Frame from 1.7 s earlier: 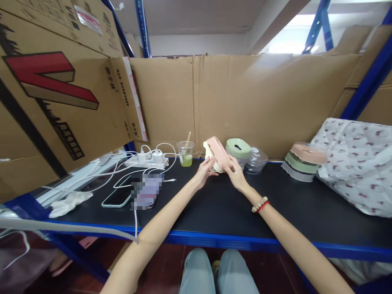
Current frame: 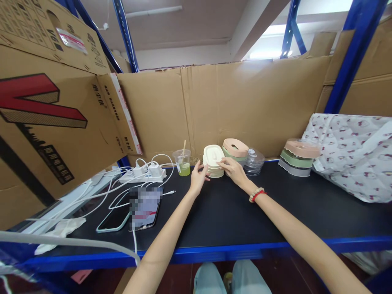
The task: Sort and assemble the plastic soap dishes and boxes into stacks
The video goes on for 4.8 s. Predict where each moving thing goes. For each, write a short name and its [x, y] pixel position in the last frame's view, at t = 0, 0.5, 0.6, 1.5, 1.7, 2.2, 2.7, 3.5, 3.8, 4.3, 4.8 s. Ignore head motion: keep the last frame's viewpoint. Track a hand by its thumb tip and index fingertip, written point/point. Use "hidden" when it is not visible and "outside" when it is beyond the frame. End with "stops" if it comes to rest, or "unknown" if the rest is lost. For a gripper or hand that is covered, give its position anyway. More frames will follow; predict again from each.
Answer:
pink soap dish base: [302, 149] [302, 149] [302, 149] [302, 152] [299, 154] [284, 160] [286, 158] [214, 165] [213, 166] [211, 169] [212, 172]
clear soap dish lid: [304, 145] [304, 145] [304, 145] [306, 149] [300, 149] [283, 156] [284, 156] [214, 159] [215, 160] [263, 144] [254, 155]
left hand: [207, 166]/[200, 161] [211, 178]/[208, 163] [211, 177]/[208, 163] [217, 174]/[218, 164] [218, 174]/[220, 164] [221, 177]/[225, 168] [223, 181]/[228, 172] [210, 160]/[206, 157] [205, 157]/[208, 156] [192, 158]/[212, 156] [196, 160]/[215, 161]
right hand: [220, 166]/[215, 165] [218, 166]/[216, 162] [224, 161]/[222, 158] [311, 155]/[308, 161] [312, 155]/[314, 159] [282, 152]/[298, 149] [277, 153]/[292, 149] [226, 160]/[215, 162] [219, 171]/[216, 157] [260, 145]/[263, 141] [249, 160]/[252, 153]

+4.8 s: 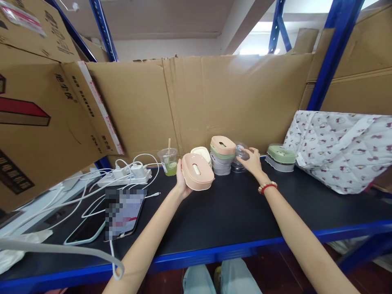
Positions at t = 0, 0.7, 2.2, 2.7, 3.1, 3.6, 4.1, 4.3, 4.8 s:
pink soap dish base: [197, 171] [199, 163] [217, 141] [217, 141] [221, 139] [223, 141] stops
cream soap drain tray: [196, 170] hidden [188, 162] [199, 152] stops
green soap dish base: [281, 154] [281, 154] [281, 154] [281, 154] [281, 154] [279, 152] [277, 151] [277, 151] [273, 151]
clear soap dish lid: [282, 150] [282, 150] [282, 150] [282, 150] [282, 150] [281, 149] [278, 148] [278, 147] [273, 148]
left hand: [180, 160]/[201, 159] [186, 155]/[199, 154] [168, 158]/[190, 151] [184, 163]/[184, 160] [196, 172]/[194, 161] [216, 185]/[223, 178] [214, 182]/[220, 176] [214, 182]/[220, 177] [216, 185]/[222, 182]
right hand: [236, 157]/[239, 150] [199, 178]/[194, 158] [192, 176]/[186, 169] [200, 163]/[200, 162] [219, 151]/[217, 147] [283, 154]/[285, 158] [281, 155]/[283, 158] [268, 157]/[287, 149] [268, 154]/[279, 149]

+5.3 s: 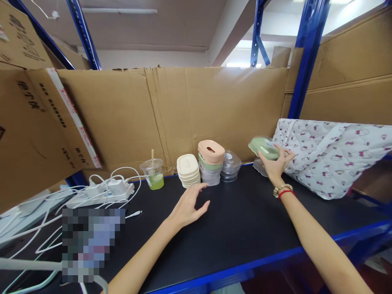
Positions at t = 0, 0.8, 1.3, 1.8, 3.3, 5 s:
green soap dish base: [263, 149] [183, 184] [190, 186] [192, 182] [207, 149] [210, 147]
clear soap dish lid: [265, 145] [225, 145] [230, 158] stops
cream soap drain tray: hidden hidden [189, 184] hidden [190, 179] [184, 163]
left hand: [207, 201]/[207, 186] [164, 175]/[180, 171] [165, 175]/[186, 171] [174, 175]/[190, 171] [162, 176]/[187, 174] [180, 191]/[177, 173]
right hand: [258, 154]/[271, 147] [224, 163]/[230, 147] [227, 157]/[227, 155] [193, 196]/[186, 179] [200, 153]/[206, 146] [112, 221]/[107, 219]

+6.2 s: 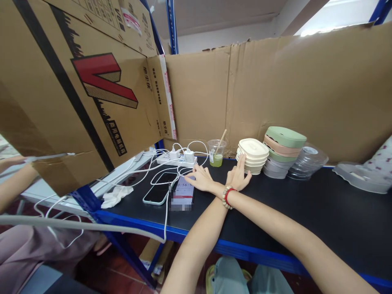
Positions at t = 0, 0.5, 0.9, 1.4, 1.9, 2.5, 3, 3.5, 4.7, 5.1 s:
cream soap drain tray: [254, 148] [254, 148] [254, 148] [256, 146] [264, 145] [250, 152] [237, 158] [237, 163] [239, 157] [239, 157]
lavender-gray soap dish base: [361, 178] [361, 178] [361, 178] [361, 178] [365, 176] [355, 177] [356, 179] [381, 150] [267, 166] [259, 168]
clear soap dish lid: [364, 173] [364, 173] [364, 173] [364, 173] [366, 171] [358, 172] [358, 174] [390, 148] [279, 161] [344, 143]
left hand: [248, 173]/[246, 156] [249, 173]/[246, 155] [251, 173]/[247, 156] [250, 166]/[240, 153] [276, 179]/[278, 168] [259, 172]/[260, 159] [243, 173]/[244, 158] [246, 173]/[248, 161] [260, 158]/[274, 162] [251, 159]/[269, 167]
right hand: [184, 179]/[183, 180] [185, 186]/[184, 184] [189, 173]/[188, 174] [267, 159]/[262, 156] [346, 176]/[366, 170] [341, 172]/[364, 171] [341, 174]/[363, 172] [362, 152]/outside [284, 178]/[285, 158] [323, 152]/[338, 145]

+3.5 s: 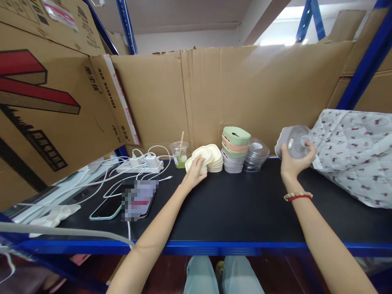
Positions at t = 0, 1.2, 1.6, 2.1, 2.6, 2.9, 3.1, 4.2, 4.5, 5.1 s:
lavender-gray soap dish base: [294, 143] [215, 164] [212, 167] [214, 165] [209, 160] [210, 158] [225, 147] [235, 128] [234, 130] [188, 158]
clear soap dish lid: [298, 141] [222, 159] [272, 139] [258, 147] stops
cream soap drain tray: hidden [214, 164] hidden hidden hidden [201, 156] [199, 154] [213, 148] [212, 150] [209, 150]
left hand: [204, 172]/[206, 160] [209, 158]/[223, 159] [203, 159]/[220, 164] [207, 158]/[221, 159] [202, 156]/[216, 156] [202, 155]/[215, 154] [188, 149]/[205, 148] [215, 153]/[217, 148] [221, 188]/[222, 186] [181, 156]/[181, 154]
right hand: [282, 146]/[302, 143] [223, 174]/[227, 156] [258, 148]/[270, 140] [245, 158]/[245, 147] [214, 178]/[210, 167] [214, 175]/[211, 168] [225, 166]/[224, 159] [233, 141]/[236, 128] [231, 139]/[232, 133] [208, 159]/[206, 155]

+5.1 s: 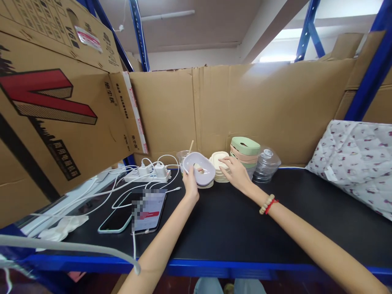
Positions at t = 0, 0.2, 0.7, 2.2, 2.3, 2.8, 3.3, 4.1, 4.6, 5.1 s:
lavender-gray soap dish base: [199, 168] [200, 167] [209, 173] [232, 186] [228, 181] [221, 178] [225, 184] [223, 181] [221, 175] [321, 176]
clear soap dish lid: [269, 157] [269, 157] [269, 157] [282, 148] [272, 145] [222, 171] [226, 179] [224, 174] [222, 169] [323, 171]
cream soap drain tray: [219, 160] [220, 158] [222, 167] [230, 184] [226, 180] [220, 176] [223, 182] [221, 179] [220, 173] hidden
left hand: [192, 166]/[192, 164] [191, 166]/[197, 163] [205, 167]/[208, 166] [222, 179]/[226, 176] [217, 173]/[222, 171] [214, 169]/[215, 165] [219, 172]/[217, 170] [216, 170]/[220, 169] [215, 170]/[213, 164] [213, 175]/[212, 170]
right hand: [220, 169]/[217, 165] [221, 169]/[220, 170] [229, 174]/[229, 163] [270, 158]/[282, 150] [266, 161]/[275, 149] [227, 185]/[227, 169] [228, 180]/[227, 169] [223, 190]/[222, 168] [228, 179]/[229, 164] [324, 169]/[342, 181]

